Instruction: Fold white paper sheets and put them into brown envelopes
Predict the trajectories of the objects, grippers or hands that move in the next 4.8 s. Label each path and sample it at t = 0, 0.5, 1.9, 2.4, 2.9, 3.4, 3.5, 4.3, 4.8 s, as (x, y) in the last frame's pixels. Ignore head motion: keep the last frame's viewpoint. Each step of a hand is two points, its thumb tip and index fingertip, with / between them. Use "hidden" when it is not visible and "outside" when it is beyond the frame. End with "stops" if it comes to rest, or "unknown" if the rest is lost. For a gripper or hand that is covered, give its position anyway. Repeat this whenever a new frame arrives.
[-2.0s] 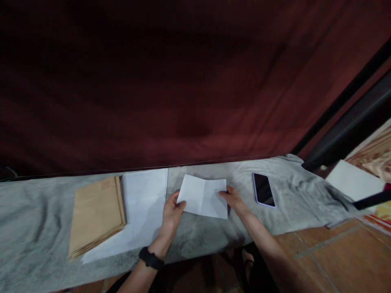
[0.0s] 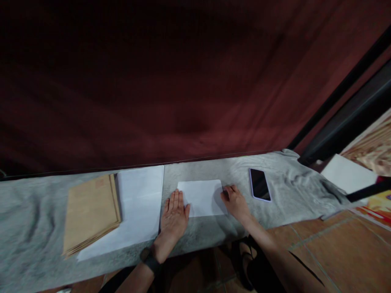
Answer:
left hand: (187, 206)/(181, 194) (188, 206)/(182, 193) (184, 195)/(181, 186) (178, 197)/(184, 197) (186, 217)/(190, 213) (184, 202)/(184, 195) (183, 202)/(182, 191) (196, 206)/(196, 193) (192, 212)/(189, 196)
right hand: (224, 194)/(222, 189) (221, 194)/(222, 196) (204, 223)/(200, 200) (214, 194)/(211, 192) (215, 213)/(210, 208) (217, 200)/(215, 189) (217, 200)/(216, 186) (202, 209)/(201, 195) (207, 208)/(211, 191)

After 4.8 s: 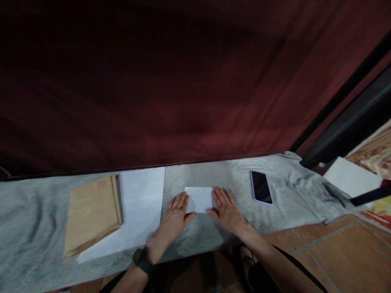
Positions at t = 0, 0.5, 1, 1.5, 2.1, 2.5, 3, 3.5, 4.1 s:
folded white paper sheet: (200, 199) (200, 199) (202, 189) (200, 198) stops
left hand: (192, 214)/(190, 198) (186, 210)/(193, 205) (186, 193)/(186, 192) (189, 202)/(187, 204) (180, 207)/(179, 200) (204, 211)/(201, 196) (197, 211)/(194, 195) (197, 211)/(194, 196) (192, 205)/(192, 191)
right hand: (208, 211)/(212, 193) (207, 213)/(204, 199) (217, 190)/(214, 193) (214, 191)/(211, 187) (199, 220)/(195, 204) (201, 219)/(197, 205) (209, 221)/(208, 202) (201, 211)/(199, 197) (202, 209)/(201, 196)

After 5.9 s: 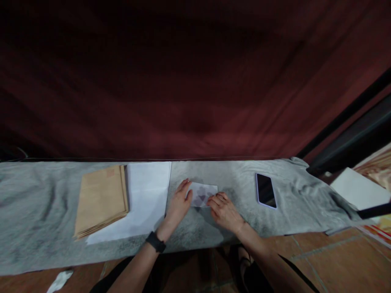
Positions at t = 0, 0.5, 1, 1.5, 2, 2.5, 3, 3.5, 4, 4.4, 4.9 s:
left hand: (189, 191)/(192, 183) (202, 202)/(203, 189) (202, 203)/(195, 188) (202, 203)/(193, 189) (198, 204)/(191, 190) (188, 206)/(185, 193) (204, 205)/(204, 191) (196, 200)/(192, 187) (191, 207)/(188, 192) (201, 222)/(198, 204) (203, 228)/(194, 208)
right hand: (212, 208)/(207, 207) (208, 201)/(203, 192) (211, 203)/(212, 189) (216, 202)/(217, 189) (209, 210)/(209, 195) (217, 209)/(215, 195) (207, 208)/(204, 196) (214, 208)/(213, 194) (218, 209)/(217, 195) (209, 217)/(209, 202) (215, 212)/(215, 200)

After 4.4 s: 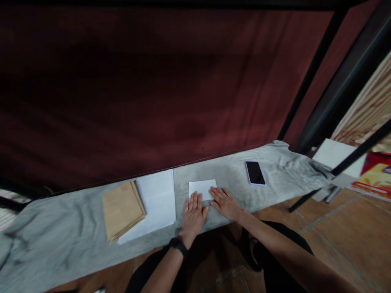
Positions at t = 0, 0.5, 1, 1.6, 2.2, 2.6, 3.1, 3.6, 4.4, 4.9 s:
left hand: (206, 208)/(201, 196) (207, 213)/(198, 199) (206, 212)/(197, 199) (207, 198)/(205, 188) (207, 197)/(204, 187) (208, 197)/(204, 187) (206, 195)/(202, 186) (205, 196)/(199, 187) (194, 197)/(191, 188) (205, 194)/(203, 185)
right hand: (211, 204)/(209, 193) (215, 198)/(214, 190) (213, 200)/(212, 190) (216, 193)/(213, 188) (215, 187)/(215, 183) (215, 186)/(216, 186) (215, 185)/(213, 186) (216, 186)/(215, 187) (221, 185)/(220, 186) (217, 182)/(218, 183)

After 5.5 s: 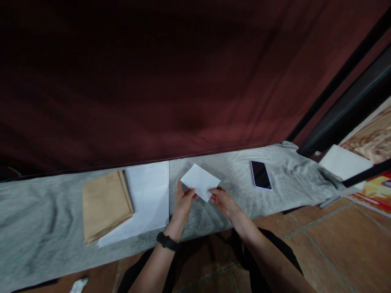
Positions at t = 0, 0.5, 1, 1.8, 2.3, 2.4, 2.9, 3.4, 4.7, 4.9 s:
folded white paper sheet: (201, 181) (205, 183) (206, 190) stops
left hand: (193, 188)/(181, 178) (193, 190)/(186, 180) (191, 191)/(192, 186) (205, 201)/(202, 188) (195, 200)/(191, 187) (194, 201)/(189, 188) (200, 210)/(199, 194) (200, 217)/(197, 201) (201, 210)/(198, 194) (205, 202)/(204, 189)
right hand: (209, 191)/(210, 187) (212, 189)/(213, 188) (219, 185)/(220, 185) (215, 189)/(214, 183) (204, 197)/(205, 186) (206, 197)/(207, 185) (207, 197)/(209, 184) (198, 199)/(196, 189) (215, 197)/(215, 185) (211, 202)/(208, 191)

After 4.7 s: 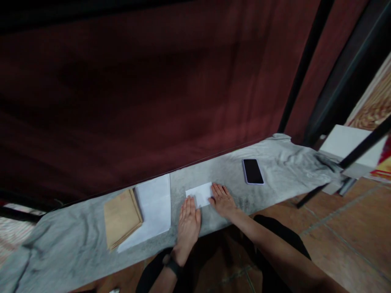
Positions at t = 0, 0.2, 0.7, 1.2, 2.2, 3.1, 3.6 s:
left hand: (196, 212)/(193, 198) (201, 205)/(200, 193) (198, 215)/(192, 205) (162, 224)/(156, 212) (139, 222)/(132, 211) (132, 228)/(123, 219) (166, 236)/(162, 216)
right hand: (210, 200)/(210, 188) (206, 204)/(204, 195) (210, 205)/(209, 193) (202, 211)/(198, 200) stops

